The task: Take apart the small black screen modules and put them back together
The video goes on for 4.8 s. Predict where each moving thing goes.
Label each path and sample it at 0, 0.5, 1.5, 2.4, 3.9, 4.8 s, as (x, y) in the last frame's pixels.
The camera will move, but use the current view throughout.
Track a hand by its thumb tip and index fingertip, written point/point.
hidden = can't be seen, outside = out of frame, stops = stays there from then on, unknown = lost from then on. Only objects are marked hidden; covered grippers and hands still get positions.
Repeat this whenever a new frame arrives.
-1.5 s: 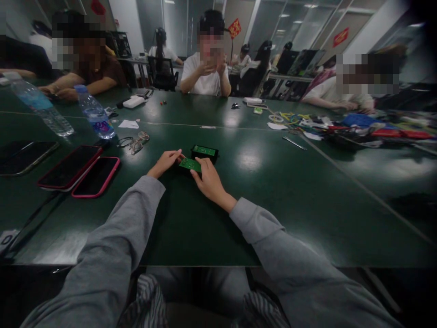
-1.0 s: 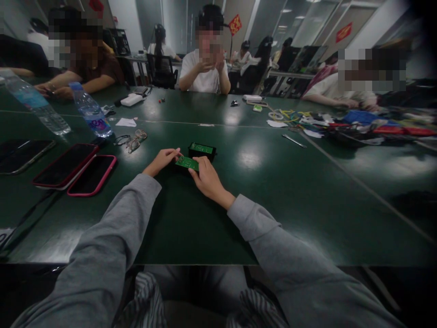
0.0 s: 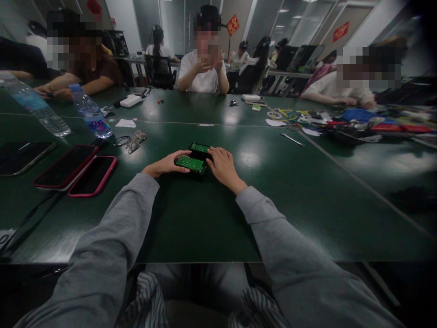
green circuit board module: (190, 164) (191, 162) (190, 158) (191, 163) (191, 163) (205, 157)
green circuit board module: (200, 148) (206, 150) (232, 152) (242, 152) stops
black plastic module case: (201, 152) (206, 155) (231, 156) (242, 157) stops
left hand: (188, 171)/(192, 152) (186, 167)/(190, 151) (182, 158)/(187, 148) (186, 165)/(193, 153) (189, 171)/(192, 159) (188, 169)/(192, 157)
right hand: (208, 159)/(207, 151) (214, 165)/(212, 155) (232, 158)/(243, 155) (191, 170)/(194, 162) (194, 167)/(198, 160) (211, 155)/(211, 157)

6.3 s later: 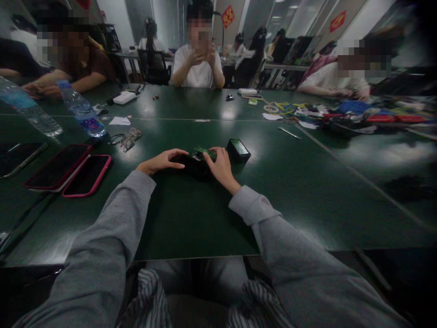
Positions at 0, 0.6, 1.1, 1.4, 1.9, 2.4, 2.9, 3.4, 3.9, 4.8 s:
green circuit board module: (202, 154) (188, 146) (185, 141) stops
black plastic module case: (190, 165) (191, 167) (191, 164) (191, 164) (164, 160) (166, 154) (160, 147) stops
green circuit board module: (239, 147) (239, 147) (239, 147) (239, 147) (239, 147) (234, 145) (230, 146) (206, 149) (202, 153) (196, 157)
black plastic module case: (238, 151) (238, 151) (238, 151) (238, 151) (238, 151) (232, 149) (228, 150) (206, 152) (203, 156) (191, 154)
left hand: (183, 168)/(189, 154) (181, 169)/(189, 154) (181, 161)/(187, 151) (183, 163)/(188, 153) (170, 148)/(169, 141) (171, 167)/(168, 140) (170, 150)/(165, 138) (198, 145)/(196, 144) (197, 148)/(194, 147) (177, 140)/(195, 145)
right hand: (205, 153)/(209, 151) (202, 155)/(198, 151) (190, 169)/(189, 157) (190, 169)/(189, 156) (215, 146)/(212, 142) (233, 153)/(238, 141) (228, 155)/(234, 144) (207, 160)/(205, 140) (207, 149)/(205, 149) (192, 169)/(190, 147)

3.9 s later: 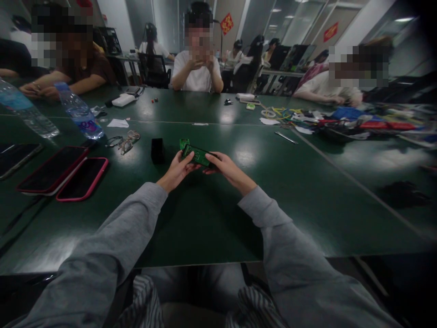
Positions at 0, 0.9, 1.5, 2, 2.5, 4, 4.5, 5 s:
green circuit board module: (200, 157) (194, 161) (190, 163) (192, 165) (192, 166) (201, 150) (204, 146) (200, 145)
black plastic module case: (201, 159) (189, 158) (217, 142) (225, 150) (229, 148) stops
left hand: (195, 152)/(192, 151) (175, 144)/(193, 148) (180, 145)/(194, 152) (184, 147)/(194, 154) (184, 146)/(194, 155) (195, 153)/(198, 151) (183, 156)/(185, 145) (186, 162)/(186, 147)
right hand: (205, 152)/(203, 153) (190, 173)/(188, 151) (226, 143)/(229, 136) (235, 143)/(232, 145) (229, 148)/(236, 150) (202, 156)/(207, 149) (203, 150)/(209, 145) (203, 147)/(207, 143)

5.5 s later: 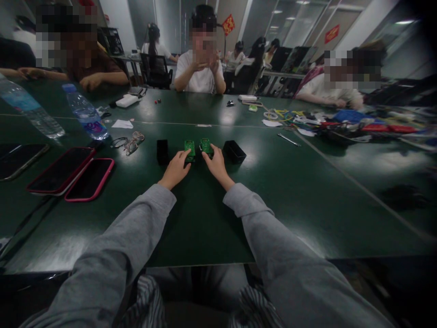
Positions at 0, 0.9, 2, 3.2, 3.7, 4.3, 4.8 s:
left hand: (190, 163)/(191, 150) (173, 152)/(171, 145) unknown
right hand: (203, 152)/(209, 144) (229, 154)/(229, 145) (207, 166)/(204, 152) (232, 157)/(238, 145) (228, 154)/(232, 142) (209, 165)/(207, 151) (210, 163)/(208, 152)

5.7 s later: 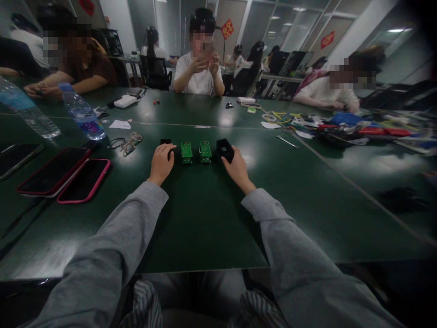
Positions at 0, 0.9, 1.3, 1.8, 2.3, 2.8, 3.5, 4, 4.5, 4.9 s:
left hand: (173, 153)/(178, 147) (183, 157)/(188, 152) (179, 157)/(187, 153) (164, 147)/(164, 139) (185, 156)/(188, 148) (188, 162)/(193, 155) (170, 148)/(169, 141) (166, 149)/(163, 139) (175, 154)/(169, 141) (183, 156)/(184, 148)
right hand: (224, 158)/(231, 146) (223, 157)/(226, 147) (224, 157)/(225, 148) (231, 152)/(233, 145) (223, 156)/(227, 143) (209, 166)/(204, 156) (222, 155)/(230, 145) (221, 156)/(229, 147) (223, 157)/(228, 146) (216, 160)/(216, 146)

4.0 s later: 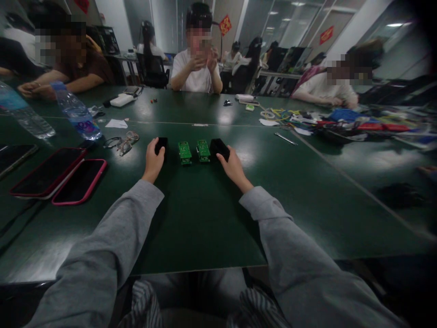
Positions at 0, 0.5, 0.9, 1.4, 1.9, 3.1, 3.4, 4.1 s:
left hand: (162, 148)/(159, 138) (172, 153)/(165, 140) (180, 154)/(181, 146) (184, 158)/(188, 154) (161, 144)/(161, 137) (173, 148)/(174, 144) (152, 139)/(152, 142) (144, 138)/(144, 146)
right hand: (218, 154)/(227, 144) (221, 155)/(226, 144) (213, 158)/(213, 144) (206, 163)/(204, 150) (219, 156)/(228, 144) (213, 157)/(212, 146) (220, 155)/(227, 144) (218, 157)/(225, 145)

